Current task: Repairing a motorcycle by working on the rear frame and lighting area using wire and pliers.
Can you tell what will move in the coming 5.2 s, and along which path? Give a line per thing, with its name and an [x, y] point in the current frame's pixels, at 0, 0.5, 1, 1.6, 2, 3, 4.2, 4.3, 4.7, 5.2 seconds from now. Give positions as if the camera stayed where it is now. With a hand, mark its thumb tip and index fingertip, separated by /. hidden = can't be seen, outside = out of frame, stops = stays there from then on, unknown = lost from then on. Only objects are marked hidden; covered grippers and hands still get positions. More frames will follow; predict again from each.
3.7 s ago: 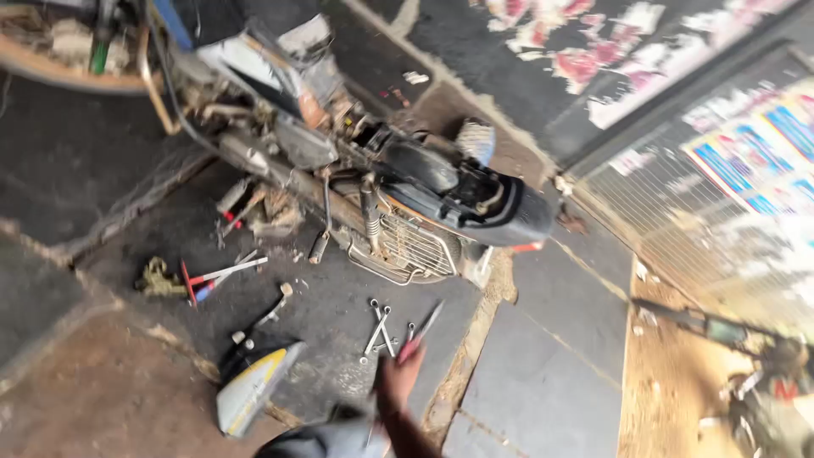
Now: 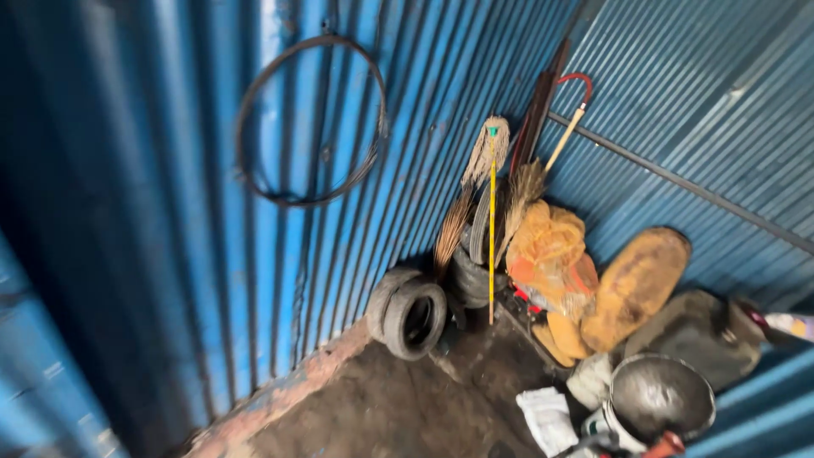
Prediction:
red-handled pliers: hidden hidden hidden [397, 226] [412, 214] [380, 199] [406, 216] [410, 220] [346, 241] [283, 246]
thin piece of wire: hidden hidden hidden hidden hidden hidden [295, 281] [289, 276] [283, 247] [277, 255]

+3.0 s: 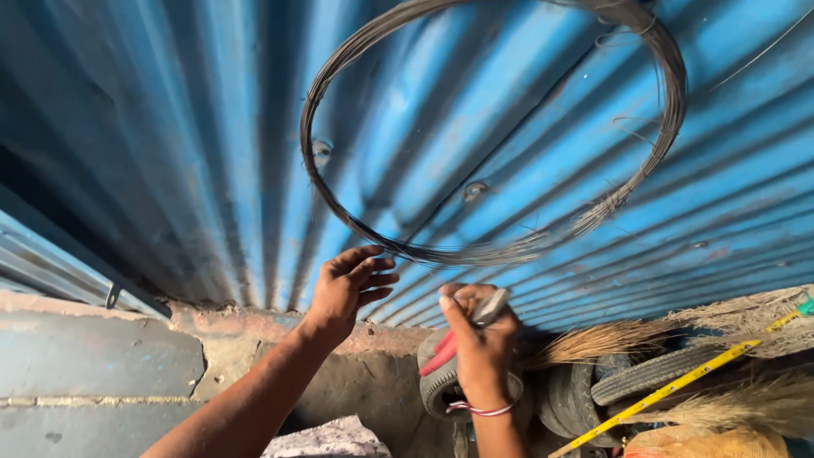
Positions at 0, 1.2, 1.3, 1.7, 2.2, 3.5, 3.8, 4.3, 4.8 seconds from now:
red-handled pliers: [468, 328] [481, 396] [473, 421] [385, 325] [305, 267] [307, 275] [309, 272] [316, 287] [347, 327]
thin piece of wire: hidden [276, 326] [276, 314] [293, 275] [271, 284] [275, 288] [277, 287] [282, 291] [272, 291]
left hand: [370, 259]/[380, 250] [309, 271]/[306, 252] [299, 271]/[302, 251] [283, 285]/[291, 285] [262, 288]/[274, 286] [277, 303]/[276, 304] [275, 304]/[274, 299] [280, 300]/[278, 296] [265, 305]/[274, 293]
right hand: [449, 301]/[456, 292] [485, 375]/[456, 362] [475, 413]/[443, 397] [396, 358]/[404, 335] [309, 300]/[293, 262] [308, 298]/[330, 289] [317, 300]/[313, 291] [320, 315]/[312, 303] [342, 345]/[327, 333]

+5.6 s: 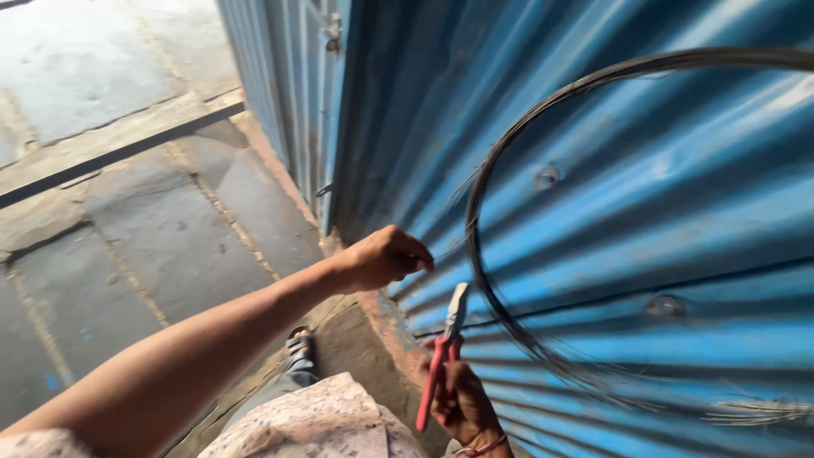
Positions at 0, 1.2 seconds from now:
red-handled pliers: [446, 342] [439, 271]
right hand: [442, 362]/[425, 349] [426, 285]/[428, 282]

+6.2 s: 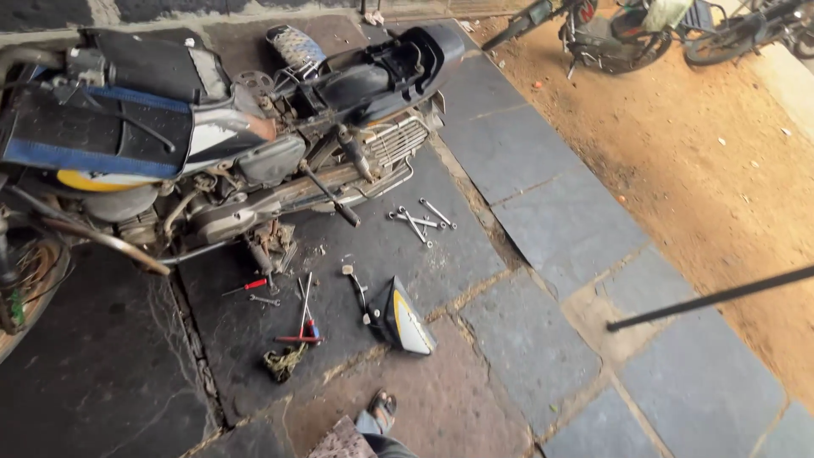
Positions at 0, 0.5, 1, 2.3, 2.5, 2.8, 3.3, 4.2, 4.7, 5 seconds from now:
red-handled pliers: hidden [456, 213] [339, 74] [333, 63] stops
thin piece of wire: hidden hidden hidden outside outside [430, 3] [423, 10] [423, 8] [426, 6] [417, 9]

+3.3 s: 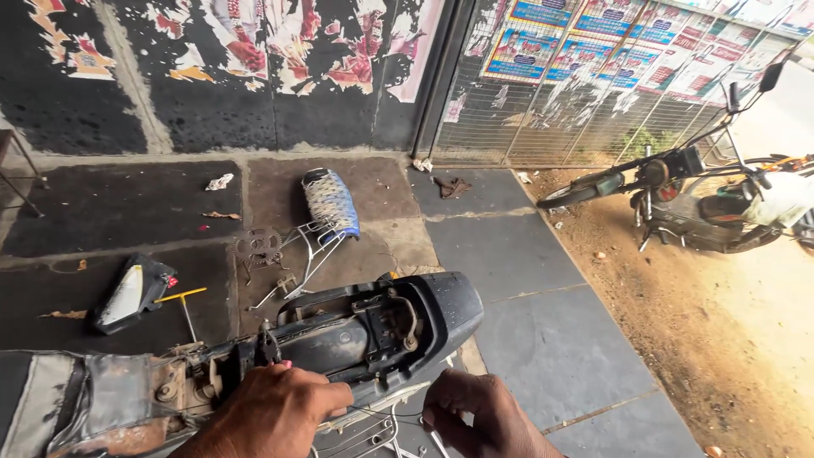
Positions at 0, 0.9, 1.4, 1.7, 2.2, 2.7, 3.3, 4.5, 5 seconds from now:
thin piece of wire: [382, 413] [382, 409] [383, 420] [371, 407] [381, 412] [378, 407] [373, 408] [358, 401] [376, 392]
left hand: [340, 435]/[336, 405] [347, 418]/[344, 385] [320, 392]/[332, 387] [325, 392]/[344, 392] [325, 404]/[341, 388] [334, 420]/[333, 379] [328, 405]/[333, 384] [321, 386]/[343, 366] [370, 349]/[382, 345]
right hand: [429, 420]/[430, 420] [429, 410]/[438, 411] [437, 416]/[436, 421] [415, 411]/[412, 410] [411, 409]/[426, 410] [414, 430]/[419, 410] [416, 416]/[425, 415] [424, 422]/[432, 434] unknown

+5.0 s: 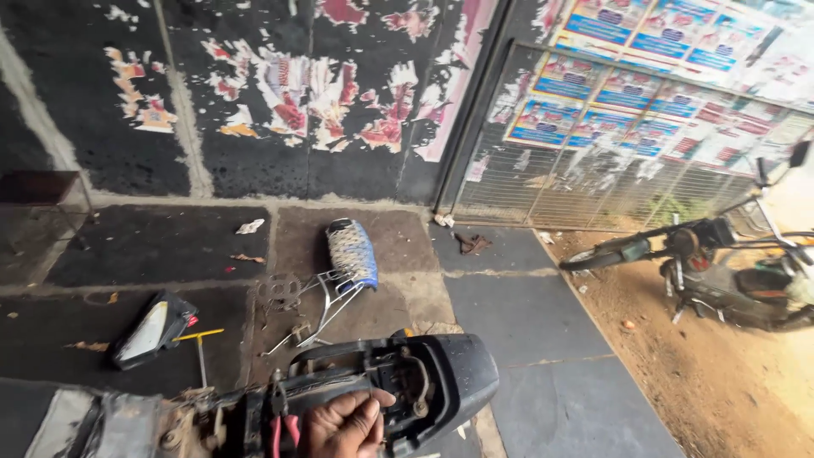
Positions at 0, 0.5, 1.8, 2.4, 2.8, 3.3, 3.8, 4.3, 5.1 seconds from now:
thin piece of wire: [373, 455] [396, 444] [375, 453] outside outside outside outside outside outside

